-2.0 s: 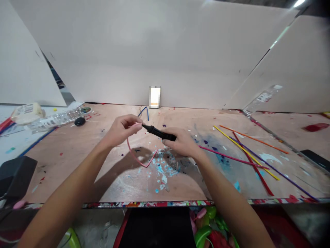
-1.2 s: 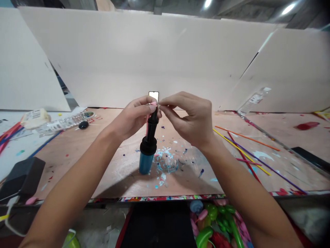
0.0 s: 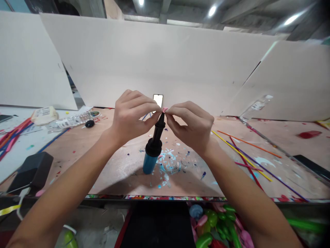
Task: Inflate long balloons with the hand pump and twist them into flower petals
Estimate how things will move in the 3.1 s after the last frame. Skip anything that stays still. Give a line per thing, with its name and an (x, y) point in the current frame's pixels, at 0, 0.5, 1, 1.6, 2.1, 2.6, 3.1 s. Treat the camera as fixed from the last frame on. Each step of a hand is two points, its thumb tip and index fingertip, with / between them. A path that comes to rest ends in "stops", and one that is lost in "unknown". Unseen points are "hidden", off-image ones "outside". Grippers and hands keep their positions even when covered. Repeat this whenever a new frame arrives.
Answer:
long pink balloon: (164, 110) (161, 113) (165, 99) (140, 99) (155, 111) (149, 109) (109, 99)
blue and black hand pump: (153, 148) (151, 149) (148, 150) (147, 151) (149, 151) (148, 139) (143, 160)
left hand: (160, 112)/(160, 113) (157, 115)/(158, 116) (149, 123)/(151, 124) (144, 127)/(149, 129) (156, 113)/(164, 115) (140, 95)/(145, 105) (123, 103)/(121, 106)
right hand: (170, 114)/(165, 115) (167, 118)/(161, 119) (160, 124)/(157, 127) (159, 126)/(156, 131) (160, 122)/(156, 122) (145, 160)/(148, 151) (155, 186)/(155, 169)

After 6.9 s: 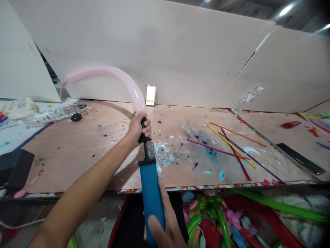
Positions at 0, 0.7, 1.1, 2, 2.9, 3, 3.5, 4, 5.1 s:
long pink balloon: (113, 71) (114, 84) (106, 77) (89, 38) (215, 175) (223, 187) (213, 217) (216, 206) (224, 217)
blue and black hand pump: (148, 172) (153, 178) (146, 185) (168, 198) (194, 179) stops
left hand: (146, 114)/(146, 116) (148, 125)/(149, 129) (138, 115)/(139, 118) (141, 115)/(142, 121) (151, 137)/(158, 138) (152, 132)/(161, 132) (152, 125)/(153, 128) (148, 125)/(152, 129) (149, 124)/(153, 127)

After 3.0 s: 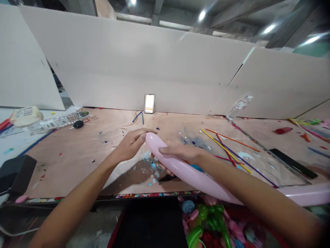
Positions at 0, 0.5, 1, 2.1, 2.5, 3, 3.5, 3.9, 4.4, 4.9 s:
long pink balloon: (211, 185) (204, 212) (208, 204) (215, 214) (218, 163) (225, 197) (221, 192) (216, 188) (170, 153) (234, 170)
left hand: (150, 137)/(158, 136) (150, 131)/(151, 133) (147, 131)/(150, 134) (147, 130)/(151, 132) (146, 135)/(148, 136) (149, 137)/(151, 144) (148, 139)/(154, 144) (147, 141)/(152, 148) (145, 140)/(147, 150) (142, 141)/(144, 149)
right hand: (158, 152)/(154, 160) (159, 151)/(151, 166) (151, 155)/(153, 149) (154, 153)/(155, 152) (156, 143)/(160, 139) (160, 148)/(163, 147) (165, 145)/(164, 151) (165, 146)/(165, 150) (163, 157)/(166, 150) (168, 152)/(168, 153)

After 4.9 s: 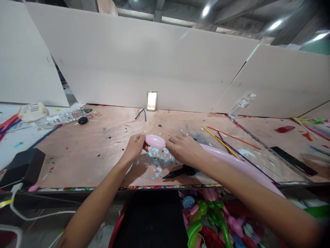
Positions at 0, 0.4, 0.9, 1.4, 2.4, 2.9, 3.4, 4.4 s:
long pink balloon: (235, 163) (165, 141) (234, 162) (233, 171) (219, 199) (223, 207) (211, 197) (211, 199)
left hand: (145, 136)/(148, 144) (148, 137)/(149, 145) (165, 149)/(169, 152) (156, 158)/(163, 165) (156, 147)/(161, 143) (155, 145)/(156, 147) (158, 150)/(156, 154) (158, 154)/(156, 160)
right hand: (171, 147)/(170, 148) (172, 144)/(174, 148) (170, 150)/(170, 151) (167, 153)/(168, 156) (164, 145)/(163, 149) (163, 145)/(161, 147) (161, 149)/(158, 153) (160, 153)/(162, 157)

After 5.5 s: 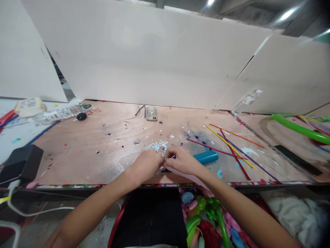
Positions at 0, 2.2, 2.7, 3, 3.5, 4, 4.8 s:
long pink balloon: (206, 187) (187, 164) (191, 159) (201, 154) (189, 155) (173, 148) (169, 143)
smartphone: (152, 113) (152, 113) (152, 113) (152, 113) (151, 111) (152, 108) (152, 96)
left hand: (160, 164)/(158, 169) (160, 147)/(156, 148) (157, 143)/(153, 143) (147, 132)/(143, 132) (156, 142)/(155, 143) (153, 145)/(155, 144) (152, 140)/(154, 140)
right hand: (168, 161)/(167, 164) (156, 149)/(158, 150) (160, 145)/(160, 148) (167, 139)/(167, 142) (155, 124)/(153, 114) (157, 114)/(157, 114) (158, 91)/(156, 96)

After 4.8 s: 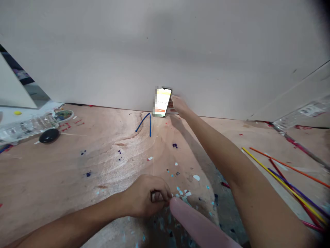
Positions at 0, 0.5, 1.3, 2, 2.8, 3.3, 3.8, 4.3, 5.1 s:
long pink balloon: (204, 229) (240, 240) (265, 165) (261, 70) outside (233, 25) (233, 34) outside (267, 44)
blue and black hand pump: outside outside outside outside (257, 187) stops
left hand: (163, 204)/(168, 206) (160, 178)/(154, 180) (136, 176)/(119, 132) (157, 149)/(150, 158) (177, 169)/(168, 180) (170, 164)/(165, 172) (171, 167)/(165, 176) (173, 169)/(179, 179) (180, 171)/(169, 189)
right hand: (171, 94)/(168, 101) (169, 125)/(169, 122) (277, 165)/(265, 154) outside (182, 146)/(175, 139) (158, 140)/(164, 147) (161, 143)/(166, 149) (202, 124)/(189, 124) (181, 132)/(177, 145)

